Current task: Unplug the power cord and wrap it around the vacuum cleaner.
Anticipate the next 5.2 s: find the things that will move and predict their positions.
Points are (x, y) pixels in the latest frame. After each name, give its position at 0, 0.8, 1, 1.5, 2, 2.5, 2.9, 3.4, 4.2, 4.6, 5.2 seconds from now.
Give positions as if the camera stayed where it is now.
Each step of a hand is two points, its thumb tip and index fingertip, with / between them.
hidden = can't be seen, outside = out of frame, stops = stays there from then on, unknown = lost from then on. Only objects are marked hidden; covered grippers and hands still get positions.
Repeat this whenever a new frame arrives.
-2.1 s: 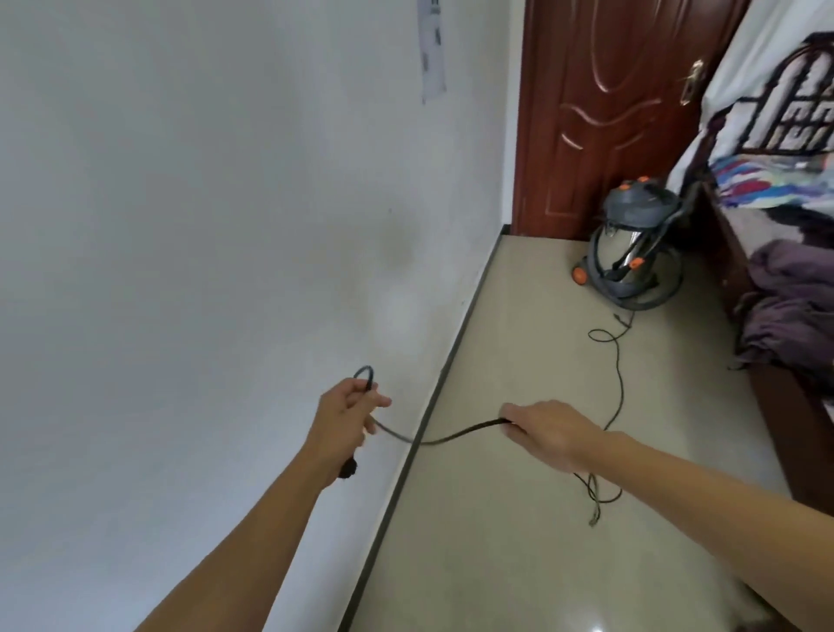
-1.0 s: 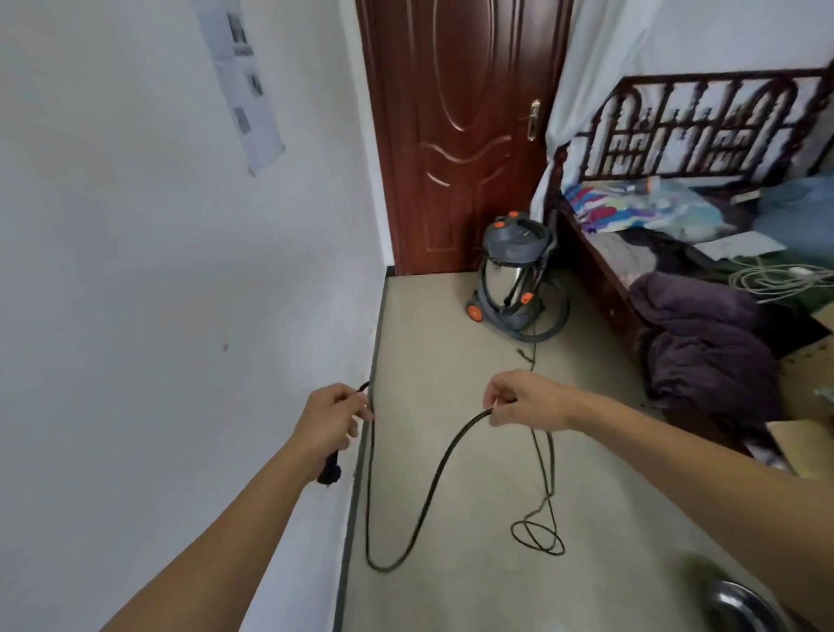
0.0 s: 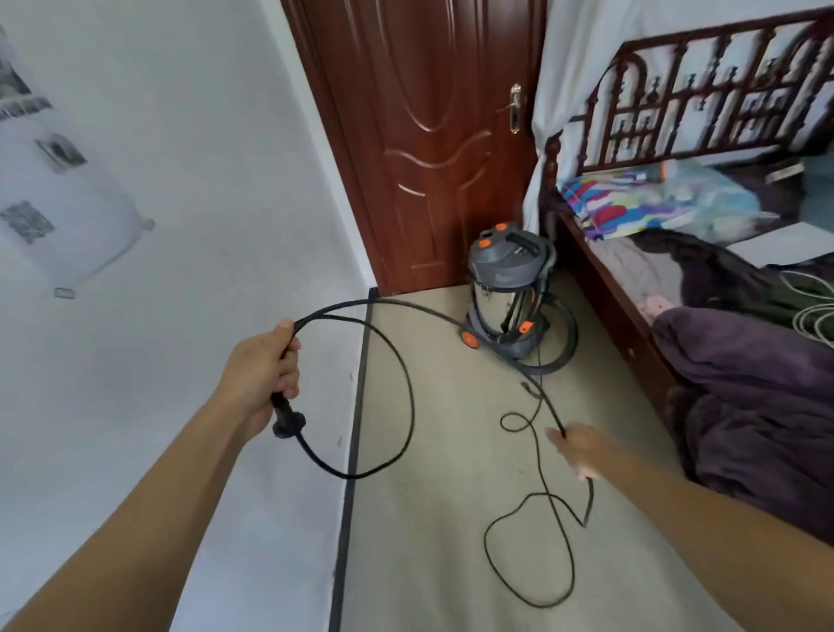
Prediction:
black power cord: (404, 306) (401, 257) (397, 249) (406, 216) (422, 197) (385, 164) (407, 160) (417, 156) (455, 135) (500, 133) (521, 144)
left hand: (290, 321)/(297, 346) (334, 235)/(334, 241) (349, 237)/(348, 252) (384, 206)/(387, 209) (383, 152)/(381, 154) (370, 153)/(362, 153) (406, 150)/(406, 154) (414, 127)/(412, 135) (458, 129)/(453, 133) (474, 86)/(465, 92) (516, 104)/(502, 108)
right hand: (550, 430)/(566, 454) (525, 302)/(533, 311) (533, 275)/(541, 301) (441, 200)/(436, 201) (486, 207)/(487, 212) (449, 196)/(455, 203) (426, 146)/(431, 149) (524, 191)/(520, 205) (471, 130)/(473, 130) (517, 224)/(511, 232) (514, 176)/(509, 200)

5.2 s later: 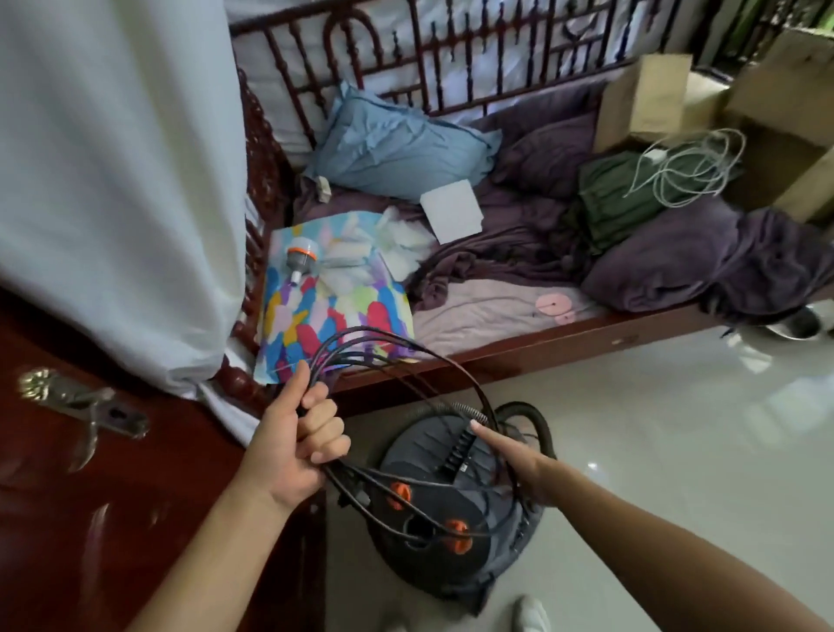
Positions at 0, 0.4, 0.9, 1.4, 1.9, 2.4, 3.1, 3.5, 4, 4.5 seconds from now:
black power cord: (410, 384) (412, 403) (448, 457) (465, 466) (572, 456) (742, 489) outside outside outside outside
left hand: (305, 361)/(307, 406) (326, 446)/(299, 471) (366, 499)/(366, 502) (406, 442)/(400, 459) (511, 432)/(505, 443) (685, 438)/(672, 449) outside outside outside outside
right hand: (465, 425)/(466, 453) (488, 449)/(481, 463) (487, 495)/(487, 505) (490, 492)/(507, 490) (613, 486)/(617, 507) (801, 564)/(776, 581) outside outside outside outside

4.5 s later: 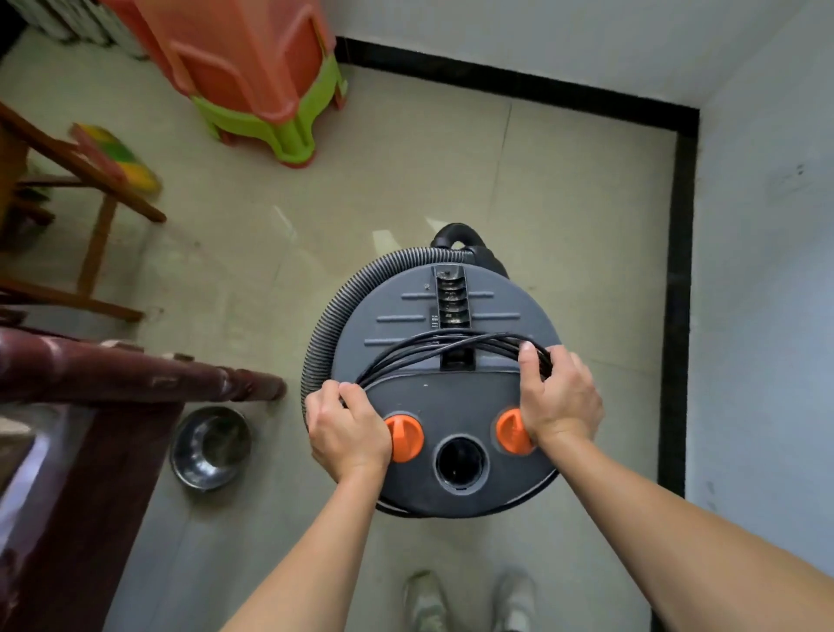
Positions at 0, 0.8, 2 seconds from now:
black power cord: (450, 341) (223, 165) outside
grey and orange canister vacuum cleaner: (443, 382) (443, 382) (93, 201)
left hand: (339, 389)/(352, 402) (180, 258)/(204, 277) outside
right hand: (534, 347)/(539, 365) (258, 115)/(291, 135) (14, 75)/(67, 91)

